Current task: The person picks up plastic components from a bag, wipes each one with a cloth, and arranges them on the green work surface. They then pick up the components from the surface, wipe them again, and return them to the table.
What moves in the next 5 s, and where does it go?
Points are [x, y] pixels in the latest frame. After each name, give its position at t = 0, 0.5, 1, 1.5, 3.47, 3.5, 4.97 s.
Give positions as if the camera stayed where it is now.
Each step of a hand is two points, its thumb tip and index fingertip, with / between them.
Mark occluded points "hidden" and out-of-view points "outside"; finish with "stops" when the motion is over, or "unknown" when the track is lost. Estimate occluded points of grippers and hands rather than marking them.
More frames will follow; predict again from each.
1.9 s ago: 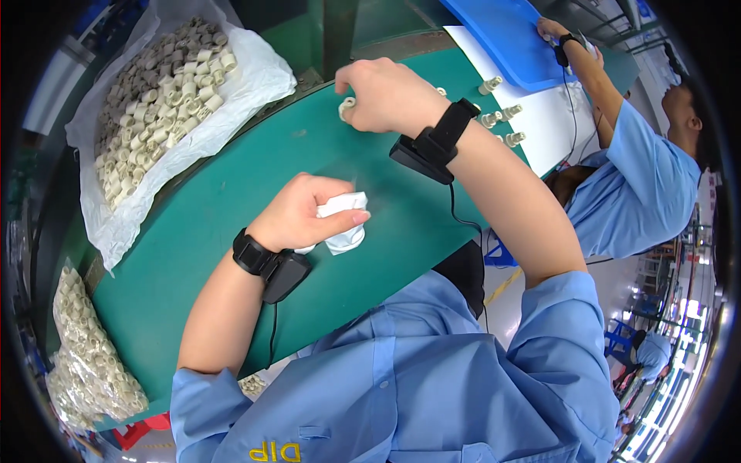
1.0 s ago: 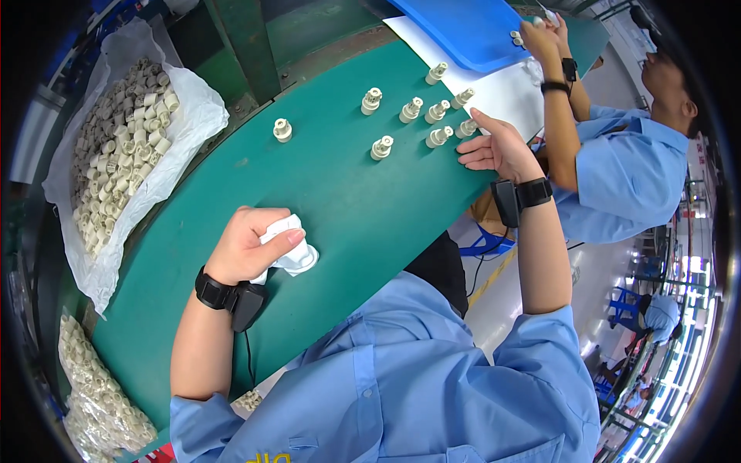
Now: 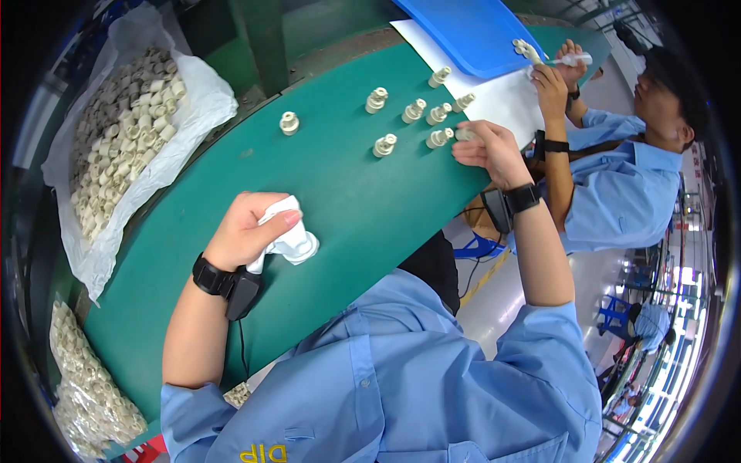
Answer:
white cloth: [287, 231] [294, 233] [296, 233] [293, 233] [301, 235] [303, 235] hidden
cream plastic component: [465, 135] [348, 106] [318, 105] stops
cream plastic component: [463, 103] [463, 103] [463, 103] [463, 103] [393, 78] [388, 75] [342, 100]
left hand: [299, 215]/[295, 231] [308, 216]/[304, 231] [310, 218]/[302, 233] [309, 219]/[304, 232] [316, 221]/[308, 229] [318, 220]/[309, 228] unknown
right hand: [473, 122]/[461, 129] [355, 104]/[358, 96] [336, 95]/[329, 72] [483, 91]/[488, 98] [386, 88]/[388, 80] [380, 86]/[382, 77] [433, 52]/[439, 49]

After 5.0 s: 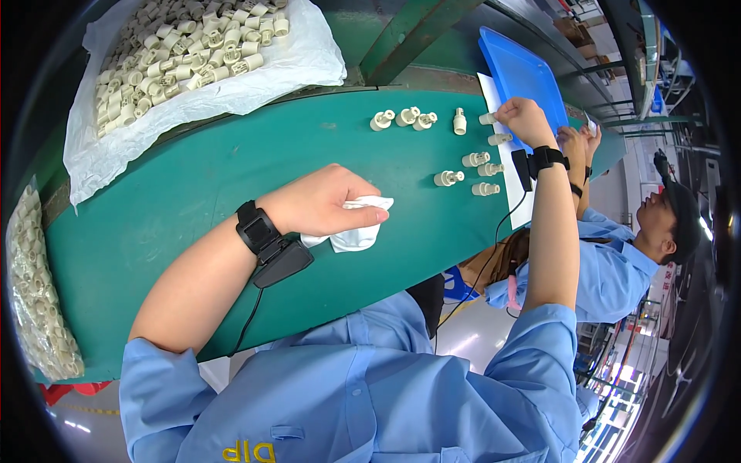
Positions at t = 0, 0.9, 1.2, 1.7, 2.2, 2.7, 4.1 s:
cream plastic component: [490, 118] [445, 110] [445, 110] [442, 112] [445, 113] [445, 109] [427, 104]
right hand: [498, 114]/[503, 113] [451, 102]/[452, 94] [450, 104]/[447, 100] [447, 107]/[443, 104] [446, 109]/[444, 103] [445, 104]/[450, 103] [466, 131]/[468, 111]

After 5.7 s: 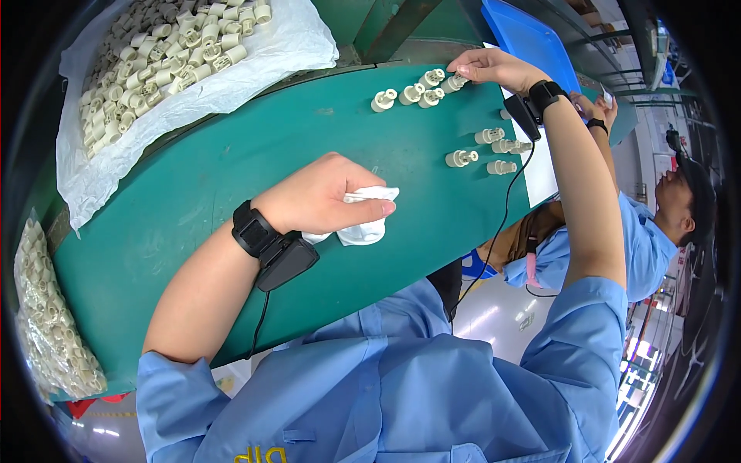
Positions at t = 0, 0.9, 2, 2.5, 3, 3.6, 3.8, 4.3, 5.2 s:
white cloth: [364, 218] [364, 217] [448, 274] [451, 291] [457, 265] [450, 268] [439, 257] [375, 228] [398, 227]
left hand: [389, 210]/[373, 216] [385, 213]/[368, 218] [425, 305]/[428, 280] [443, 306]/[449, 254] [443, 268]/[421, 264] [444, 321]/[444, 294] [439, 300]/[437, 270] [401, 155]/[419, 200] [418, 252]/[411, 245]
right hand: [458, 72]/[452, 71] [452, 72]/[449, 70] [462, 256]/[462, 248] [462, 289]/[472, 283] [479, 251]/[483, 251] [465, 215]/[461, 215] [452, 220]/[445, 223] [400, 247]/[400, 248] [536, 156]/[516, 160]

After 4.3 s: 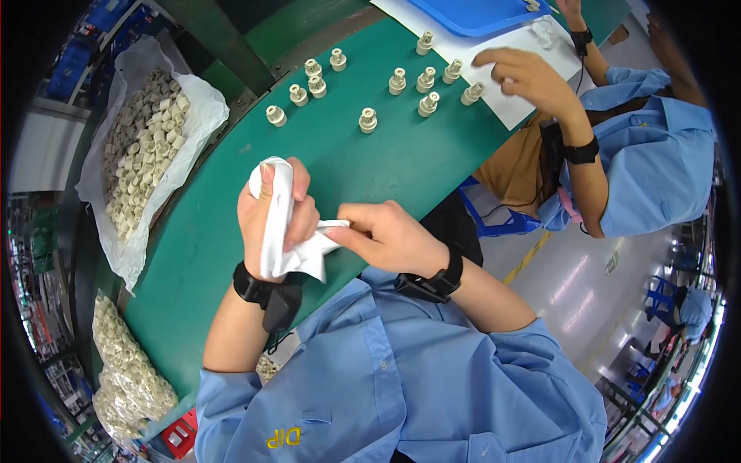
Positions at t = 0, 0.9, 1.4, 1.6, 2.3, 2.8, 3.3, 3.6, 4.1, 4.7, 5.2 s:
white cloth: [284, 226] [324, 214] [332, 213] [331, 217] [337, 214] [350, 212] [353, 209] [353, 211] [351, 196] stops
cream plastic component: [472, 94] [472, 94] [470, 94] [468, 97] [472, 94] [488, 78] [367, 55] [358, 61] stops
left hand: [256, 164]/[294, 189] [352, 231]/[346, 227] [358, 233]/[355, 224] [357, 234]/[356, 226] [362, 236]/[359, 223] [370, 231]/[370, 220] [373, 232]/[373, 219] [372, 235]/[372, 222] [366, 204]/[368, 205] [355, 199]/[361, 205] [359, 204]/[366, 206]
right hand: [340, 232]/[346, 232] [479, 71]/[474, 88] [471, 75]/[474, 92] [471, 80]/[473, 93] [477, 83]/[468, 93] [497, 68]/[478, 69] [373, 51]/[380, 42] [371, 43]/[372, 27] [475, 69]/[473, 65] [445, 83]/[440, 101] [440, 87]/[439, 102]

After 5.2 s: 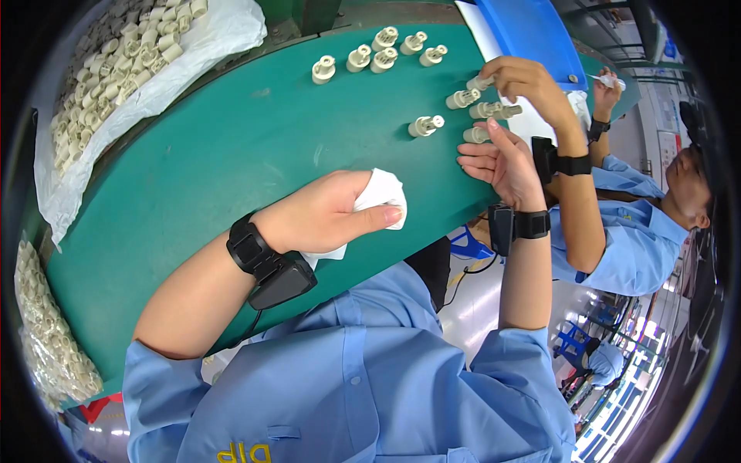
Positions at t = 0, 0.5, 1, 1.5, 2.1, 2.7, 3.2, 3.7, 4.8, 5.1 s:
cream plastic component: [477, 134] [476, 135] [506, 130] [414, 75] [408, 78] stops
cream plastic component: [425, 126] [425, 126] [425, 126] [425, 126] [425, 126] [428, 141] [430, 145] [428, 144] [369, 91] [369, 91]
left hand: [399, 215]/[396, 216] [396, 219]/[391, 221] [397, 220]/[392, 219] [405, 219]/[395, 215] [405, 219]/[398, 216] [403, 231]/[397, 225] [404, 231]/[394, 227] [400, 230]/[393, 228] [401, 233]/[389, 235] [401, 232]/[388, 234]
right hand: [491, 120]/[475, 128] [488, 122]/[473, 128] [511, 127]/[495, 118] [417, 80]/[421, 61] [451, 113]/[456, 118] [449, 115]/[422, 130] [445, 123]/[423, 135] [439, 125]/[423, 137] [520, 116]/[513, 122] [527, 102]/[505, 112]

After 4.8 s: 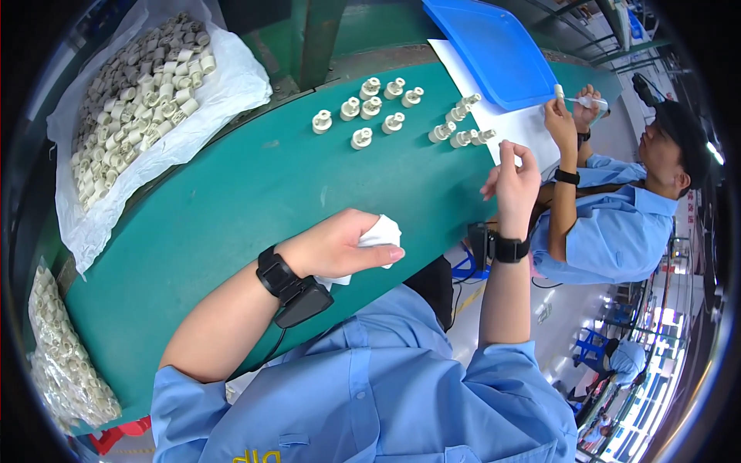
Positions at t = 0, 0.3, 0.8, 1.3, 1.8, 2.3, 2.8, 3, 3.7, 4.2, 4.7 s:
cream plastic component: [483, 137] [487, 135] [471, 172] [460, 180] [458, 176] [458, 179] [400, 148] [391, 144] stops
right hand: [493, 138]/[489, 144] [501, 123]/[484, 136] [488, 159]/[465, 166] [473, 163]/[454, 173] [470, 162]/[454, 171] [468, 164]/[454, 172] [415, 128]/[410, 142] [399, 123]/[404, 139] [505, 140]/[501, 146] [500, 125]/[477, 133] [497, 128]/[475, 142]

